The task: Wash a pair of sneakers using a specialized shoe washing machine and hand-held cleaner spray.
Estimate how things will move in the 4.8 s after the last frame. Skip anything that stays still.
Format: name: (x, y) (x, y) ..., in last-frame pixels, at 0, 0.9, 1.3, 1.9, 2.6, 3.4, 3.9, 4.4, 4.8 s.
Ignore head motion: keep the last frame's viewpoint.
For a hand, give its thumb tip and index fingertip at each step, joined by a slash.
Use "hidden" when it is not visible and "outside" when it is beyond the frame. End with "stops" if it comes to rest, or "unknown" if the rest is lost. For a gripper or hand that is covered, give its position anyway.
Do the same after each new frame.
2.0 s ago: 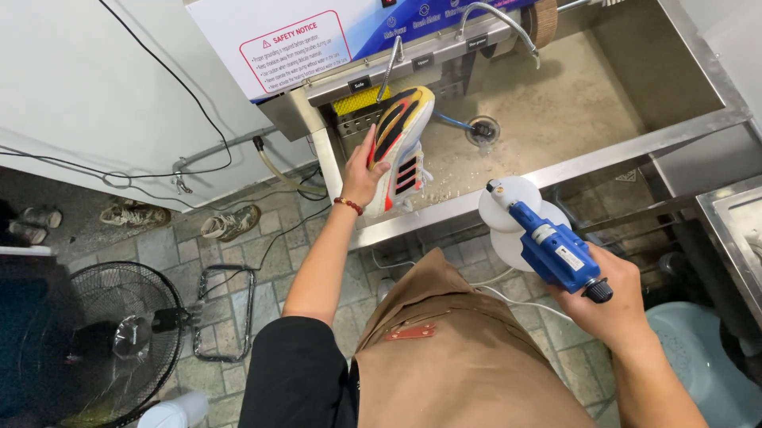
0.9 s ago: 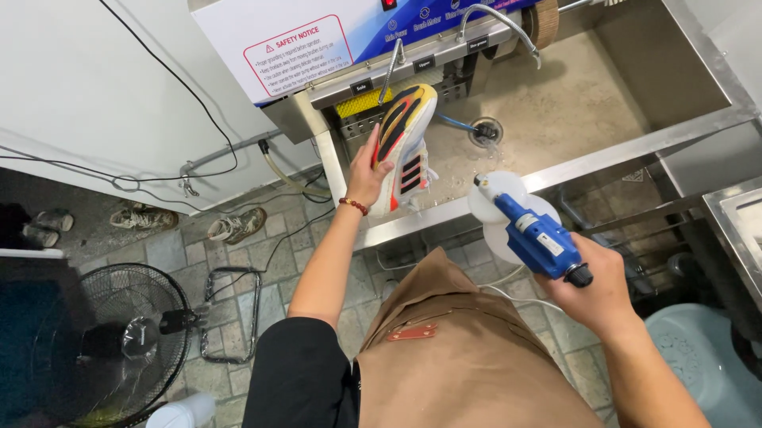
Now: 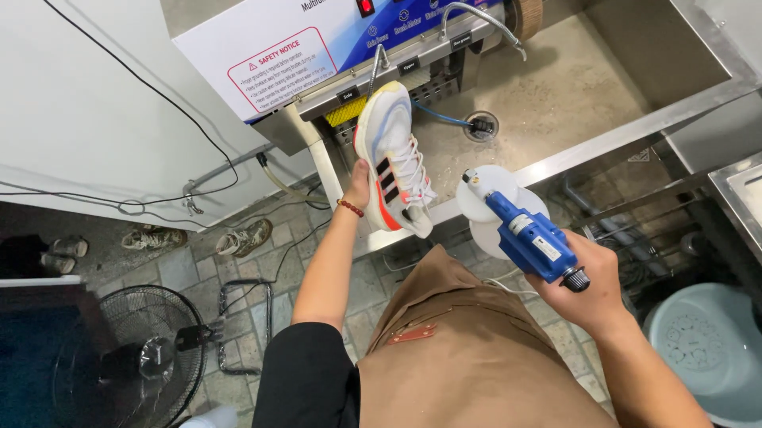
white sneaker with black stripes and orange trim: (393, 160) (395, 160) (398, 160) (418, 59) (412, 23) (414, 157) (424, 97) (388, 12) (382, 40)
blue spray gun with white bottle: (524, 233) (528, 232) (524, 228) (548, 262) (558, 275) (556, 275) (555, 280) (549, 289) (547, 286)
left hand: (361, 161)/(379, 151) (359, 159)/(379, 146) (366, 158)/(386, 154) (416, 64)/(386, 60) outside/(388, 16) (419, 171)/(384, 153) (427, 126)/(382, 87) outside/(372, 12) (355, 42)/(362, 40)
right hand: (529, 269)/(537, 241) (528, 264)/(537, 237) (529, 262)/(536, 238) (542, 296)/(552, 280) (547, 310)/(558, 295) (544, 309)/(556, 298) (545, 313)/(554, 295) (539, 322)/(556, 312) (532, 321)/(543, 309)

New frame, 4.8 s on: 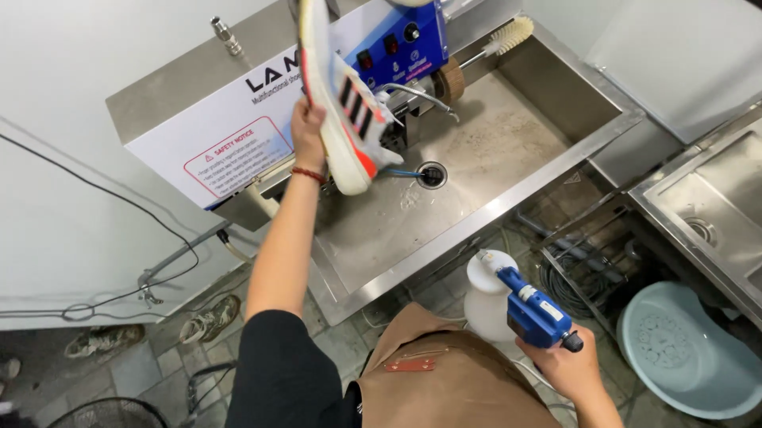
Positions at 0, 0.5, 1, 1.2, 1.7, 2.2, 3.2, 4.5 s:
white sneaker with black stripes and orange trim: (341, 101) (360, 189) (321, 233) (328, 233) (323, 230) (323, 223) stops
blue spray gun with white bottle: (527, 307) (519, 312) (527, 298) (530, 306) (517, 327) (509, 325) (519, 322) (533, 331)
left hand: (316, 106)/(322, 102) (342, 205)/(337, 185) (295, 258)/(308, 233) (301, 255)/(317, 228) (304, 249)/(312, 228) (309, 245)/(309, 227) (320, 245)/(310, 223) (302, 245)/(307, 211)
right hand: (519, 344)/(527, 330) (522, 345)/(527, 327) (530, 331)/(537, 313) (534, 337)/(540, 319) (530, 357)/(532, 330) (524, 358)/(526, 330) (528, 355)/(528, 328) (537, 361)/(537, 335)

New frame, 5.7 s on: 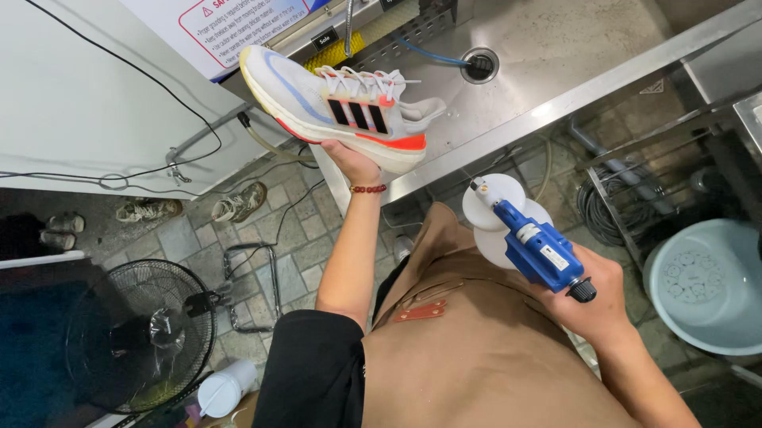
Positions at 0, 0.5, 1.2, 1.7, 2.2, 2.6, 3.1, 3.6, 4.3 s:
white sneaker with black stripes and orange trim: (339, 109) (342, 108) (345, 108) (341, 109) (341, 110) (341, 113) (346, 100) (349, 88) (350, 93)
blue spray gun with white bottle: (532, 243) (528, 242) (540, 228) (543, 222) (543, 221) (544, 219) (553, 225) (542, 234) (539, 229)
left hand: (323, 146)/(333, 117) (325, 147)/(334, 116) (329, 149)/(330, 114) (326, 154)/(332, 121) (324, 157)/(331, 117) (319, 160)/(331, 119) (317, 146)/(333, 111) (324, 115)/(321, 90) (321, 121)/(326, 96)
right hand: (532, 273)/(541, 248) (531, 275)/(536, 249) (540, 263)/(546, 242) (539, 255)/(547, 234) (541, 255)/(551, 238) (541, 255)/(552, 235) (541, 260)/(549, 236) (548, 271)/(553, 242) (544, 267)/(549, 239)

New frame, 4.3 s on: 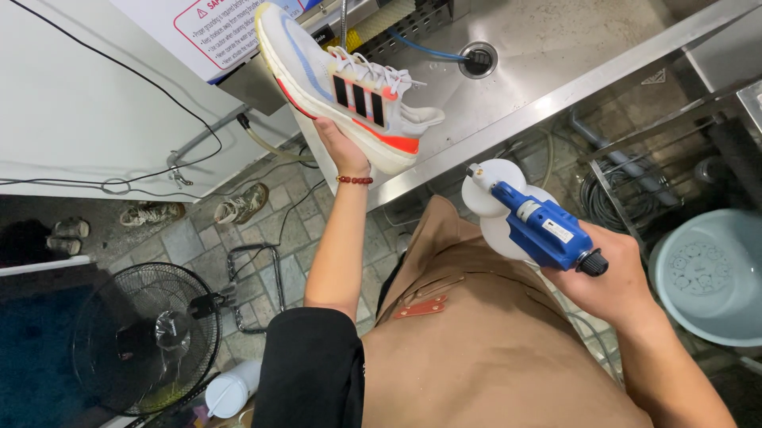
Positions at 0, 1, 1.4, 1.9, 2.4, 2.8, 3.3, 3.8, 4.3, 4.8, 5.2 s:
white sneaker with black stripes and orange trim: (345, 93) (340, 93) (336, 90) (332, 91) (360, 123) (383, 138) (384, 138) (384, 137) stops
blue spray gun with white bottle: (537, 224) (536, 214) (542, 212) (547, 217) (555, 234) (534, 237) (531, 236) (533, 234) (532, 232) stops
left hand: (317, 122)/(321, 97) (312, 127)/(331, 100) (310, 127)/(326, 97) (306, 130)/(318, 98) (320, 135)/(340, 107) (352, 139)/(383, 129) (352, 139)/(384, 127) stops

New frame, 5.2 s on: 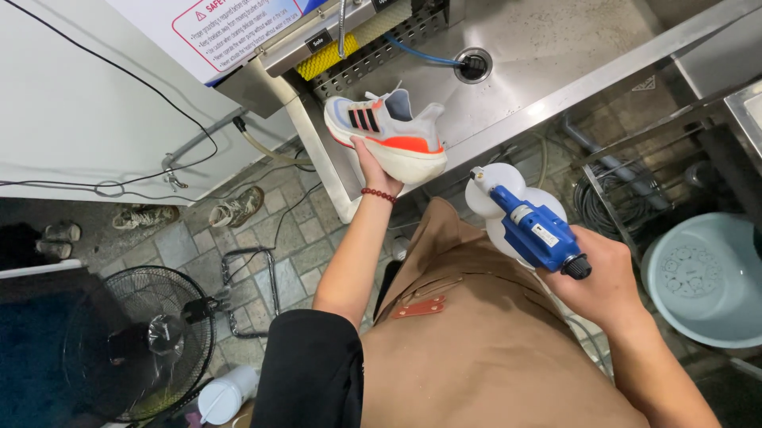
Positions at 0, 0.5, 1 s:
blue spray gun with white bottle: (530, 227) (546, 236) (552, 251)
right hand: (540, 264)/(550, 241) (553, 278)/(559, 243) (560, 286)/(567, 252)

